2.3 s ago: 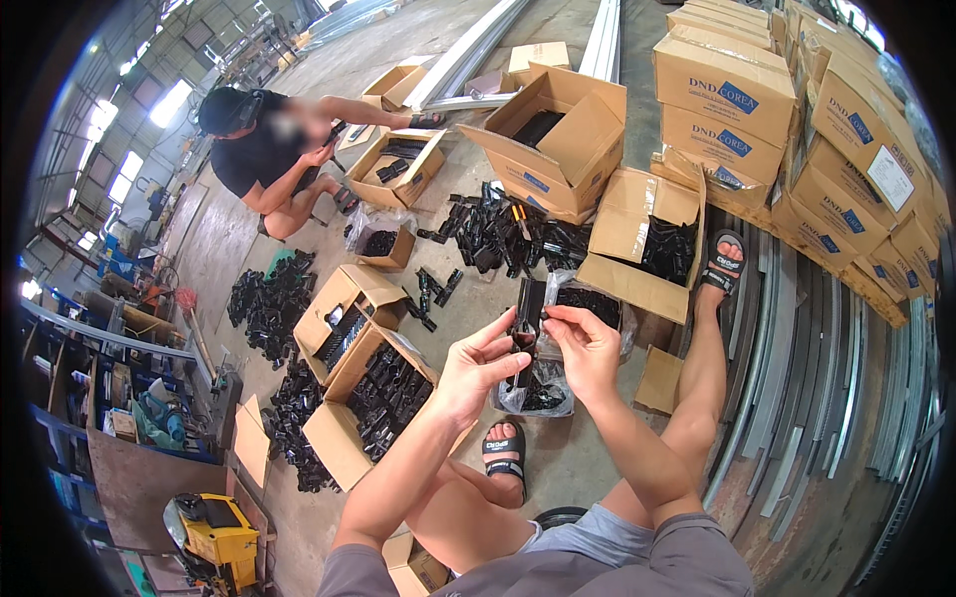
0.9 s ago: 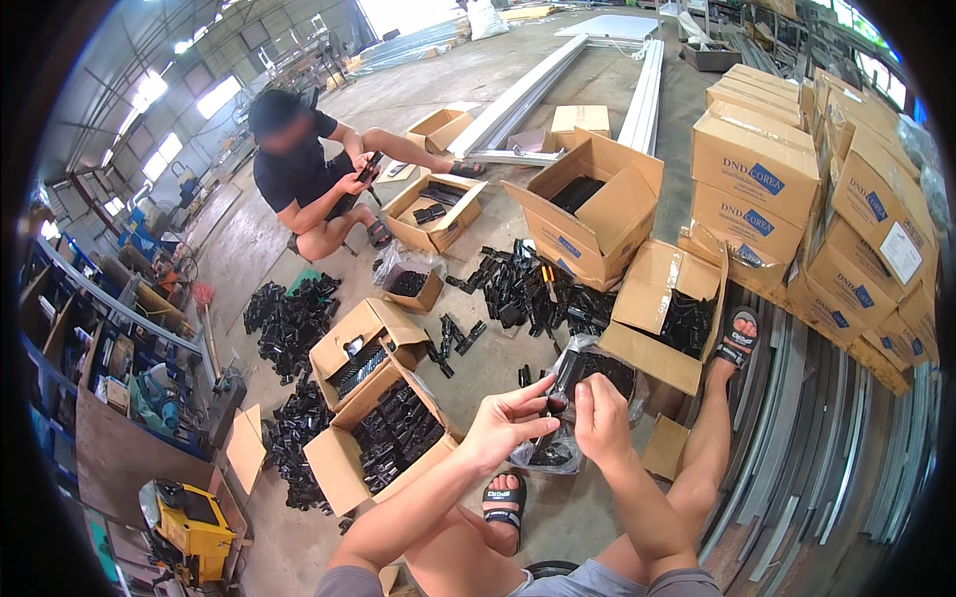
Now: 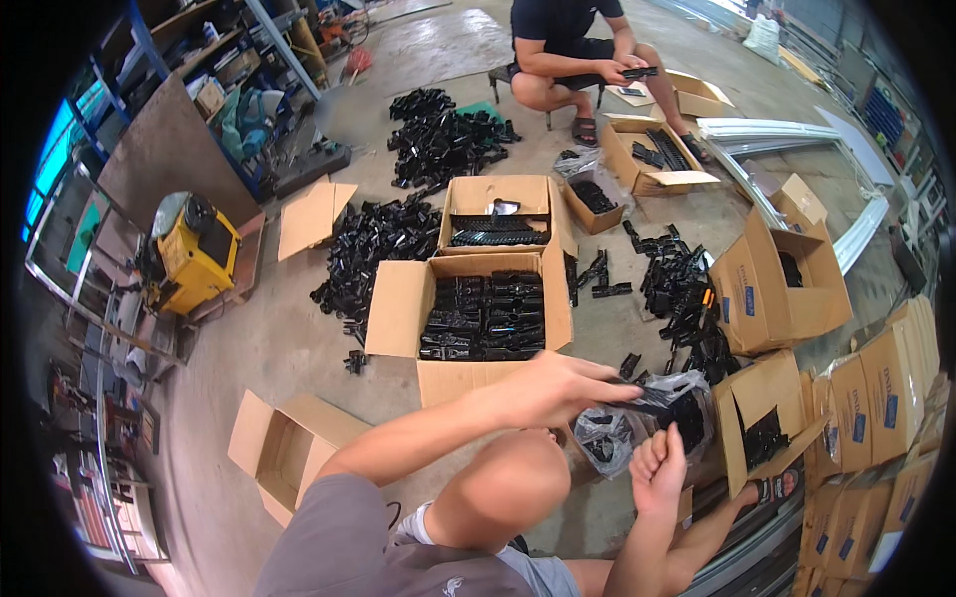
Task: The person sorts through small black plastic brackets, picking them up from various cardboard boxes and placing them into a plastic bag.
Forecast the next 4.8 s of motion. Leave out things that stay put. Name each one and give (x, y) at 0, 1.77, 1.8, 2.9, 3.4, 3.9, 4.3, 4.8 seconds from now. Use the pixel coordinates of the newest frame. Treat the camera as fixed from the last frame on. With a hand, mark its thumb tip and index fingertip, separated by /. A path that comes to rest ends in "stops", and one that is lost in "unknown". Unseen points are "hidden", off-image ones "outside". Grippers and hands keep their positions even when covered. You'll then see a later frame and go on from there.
black plastic bracket: (629, 366) (622, 363) (623, 359) (743, 551) (751, 475) (685, 362) (701, 403) (707, 433)
left hand: (584, 407)/(636, 388) (613, 380)/(609, 373) (612, 374)/(608, 368) (695, 579)/(723, 530) (742, 469)/(753, 443) (665, 393)/(672, 352) (683, 430)/(693, 402) (684, 455)/(702, 424)
right hand: (677, 423)/(664, 456) (597, 483)/(591, 487) (598, 480)/(593, 483) (741, 557)/(742, 554) (768, 469)/(751, 468) (695, 365)/(685, 362) (714, 402)/(705, 396) (736, 426)/(734, 417)

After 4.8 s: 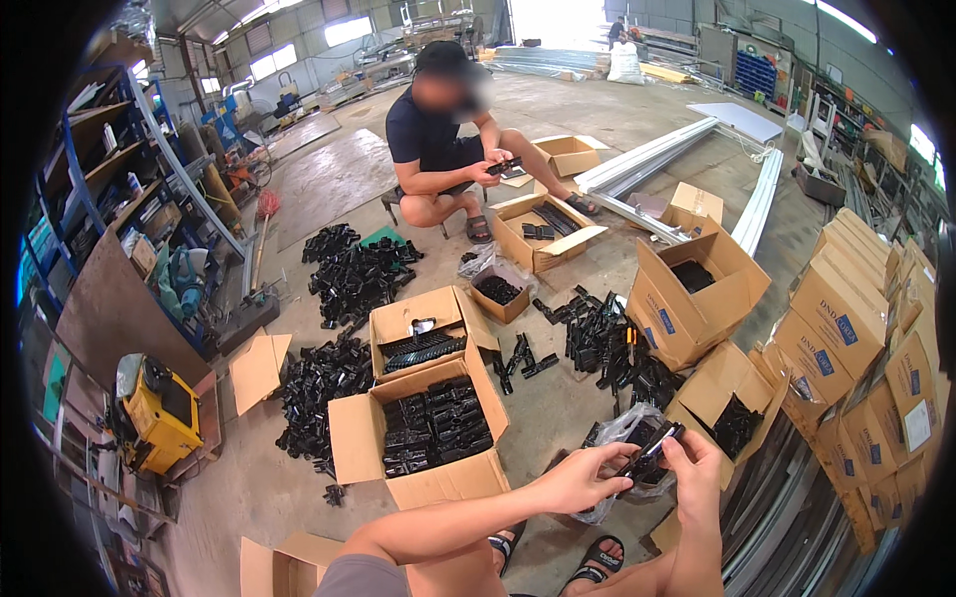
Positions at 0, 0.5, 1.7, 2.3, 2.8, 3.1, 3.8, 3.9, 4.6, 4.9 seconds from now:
black plastic bracket: (645, 455) (656, 456) (648, 458) (603, 436) (582, 441) (597, 439) (579, 452) (580, 454) (570, 461) (574, 446)
left hand: (630, 481)/(639, 449) (638, 491)/(656, 447) (630, 494)/(640, 465) (586, 468)/(602, 422) (557, 460)/(580, 423) (567, 456)/(593, 420) (551, 459)/(587, 420) (552, 459)/(589, 421) (544, 470)/(574, 441) (552, 466)/(575, 434)
right hand: (666, 439)/(664, 432) (670, 445)/(670, 437) (665, 447)/(666, 434) (649, 440)/(643, 440) (622, 456)/(629, 453) (641, 449)/(647, 449) (595, 449)/(599, 445) (594, 452)/(598, 448) (595, 459)/(601, 445) (609, 446)/(611, 430)

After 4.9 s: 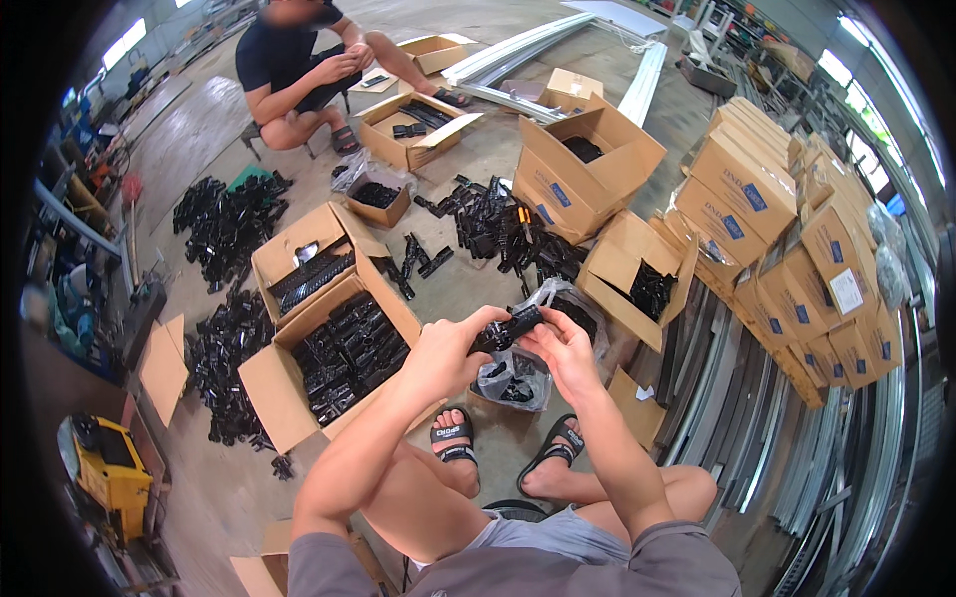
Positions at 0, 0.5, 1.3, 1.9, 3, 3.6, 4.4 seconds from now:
black plastic bracket: (502, 331) (510, 331) (488, 303) (499, 298) (512, 304) (512, 308) (517, 311)
left hand: (487, 359)/(501, 318) (497, 360)/(509, 317) (482, 331)/(481, 284) (492, 324)/(491, 283) (506, 338)/(501, 291) (506, 340)/(503, 292) (510, 339)/(509, 293)
right hand: (538, 324)/(533, 308) (547, 317)/(542, 305) (512, 394)/(517, 389) (517, 391)/(519, 390) (532, 308)/(533, 296) (532, 304)/(532, 301) (537, 310)/(541, 301)

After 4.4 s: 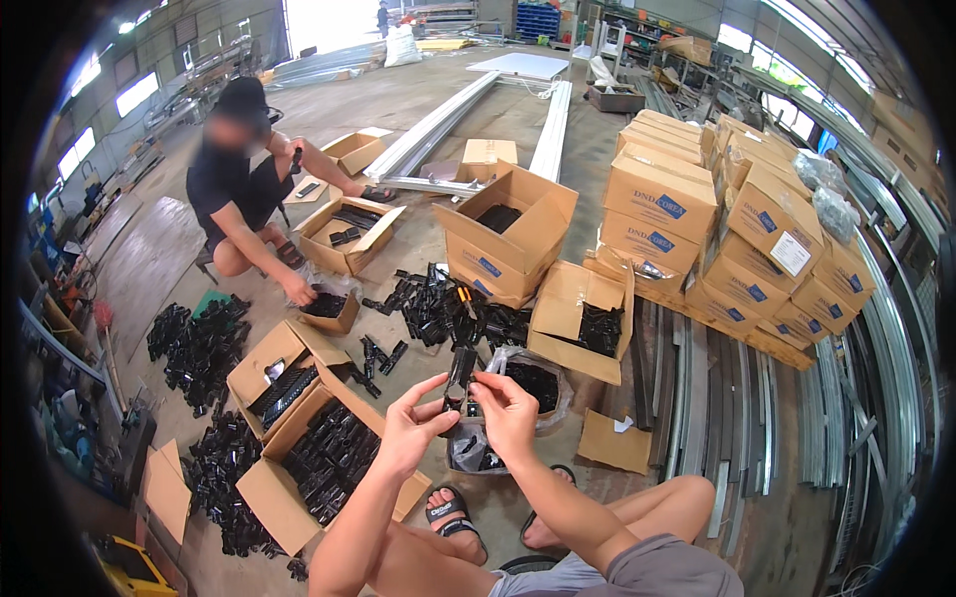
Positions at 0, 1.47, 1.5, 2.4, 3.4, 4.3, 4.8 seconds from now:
black plastic bracket: (457, 390) (472, 389) (471, 389) (470, 402) (469, 409) (469, 430) (462, 423)
left hand: (456, 416)/(446, 376) (464, 422)/(458, 378) (464, 422)/(459, 378) (455, 427)/(465, 391) (481, 417)/(483, 405) (468, 453)/(455, 431) (456, 447)/(447, 422)
right hand: (475, 385)/(477, 375) (484, 389)/(485, 386) (484, 389)/(485, 387) (528, 364)/(500, 376) (484, 442)/(490, 419) (478, 426)/(483, 407) (473, 418)/(479, 400)

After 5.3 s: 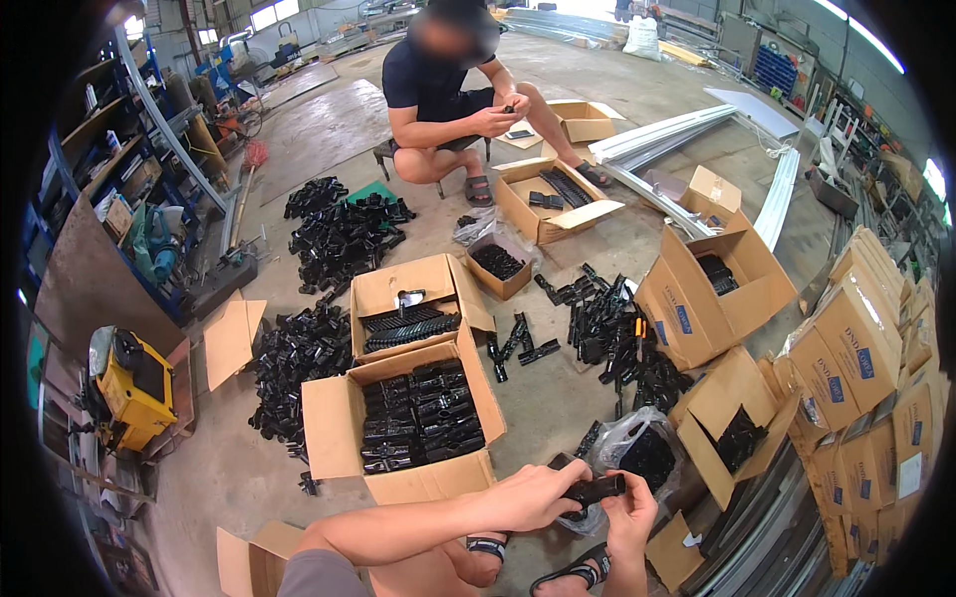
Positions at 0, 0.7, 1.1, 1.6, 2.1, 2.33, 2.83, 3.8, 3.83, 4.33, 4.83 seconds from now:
black plastic bracket: (590, 490) (599, 498) (600, 493) (573, 482) (568, 484) (575, 481) (594, 472) (584, 483) (585, 483) (588, 484) (594, 490)
left hand: (577, 508)/(582, 484) (568, 525)/(578, 493) (573, 517)/(587, 485) (542, 505)/(555, 473) (537, 505)/(546, 477) (551, 502)/(552, 483) (568, 497)/(575, 473) (554, 495)/(582, 464) (555, 496)/(586, 464) (556, 510)/(602, 470) (572, 516)/(605, 473)
right hand: (600, 497)/(615, 472) (623, 501)/(635, 482) (628, 496)/(637, 479) (686, 470)/(672, 460) (647, 460)/(650, 456) (640, 461)/(648, 458) (638, 458)/(644, 451) (607, 492)/(610, 484) (609, 493)/(613, 483) (620, 484)/(630, 455) (622, 483)/(627, 459)

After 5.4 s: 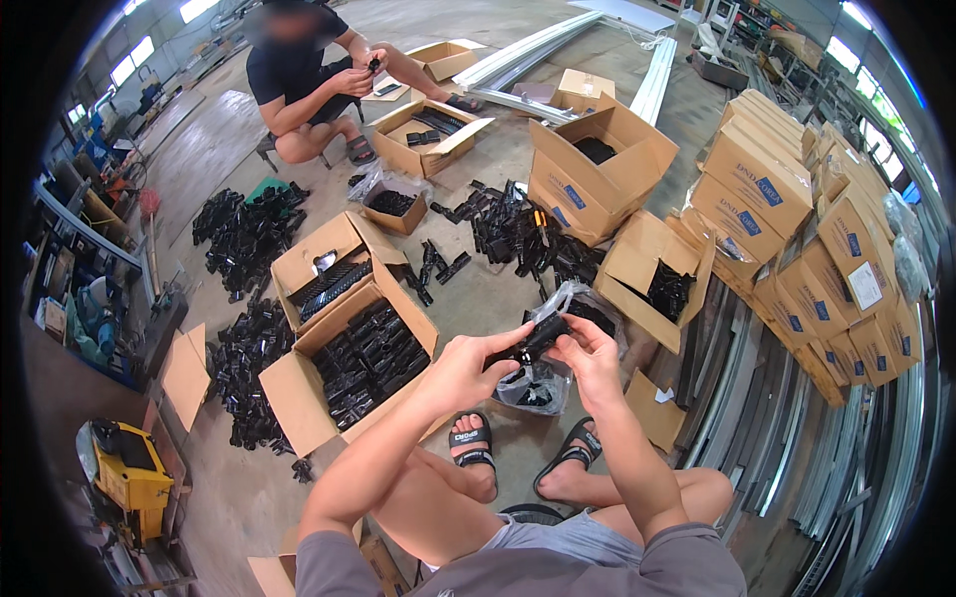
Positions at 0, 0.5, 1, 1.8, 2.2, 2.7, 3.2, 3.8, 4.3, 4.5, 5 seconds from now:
black plastic bracket: (530, 343) (531, 347) (527, 350) (534, 356) (538, 358) (515, 322) (489, 313) (494, 312) (508, 315) stops
left hand: (510, 366)/(529, 323) (508, 370)/(534, 322) (512, 374)/(534, 325) (526, 387)/(537, 334) (526, 391)/(539, 333) (511, 365)/(508, 301) (492, 350)/(480, 286) (498, 346)/(489, 286) (506, 353)/(498, 290) (508, 356)/(498, 291) (514, 358)/(501, 292)
right hand: (559, 337)/(558, 317) (559, 338)/(560, 316) (555, 337)/(554, 314) (560, 333)/(550, 323) (557, 338)/(550, 328) (570, 318)/(554, 319) (527, 402)/(533, 397) (533, 385)/(537, 382) (535, 308)/(539, 296) stops

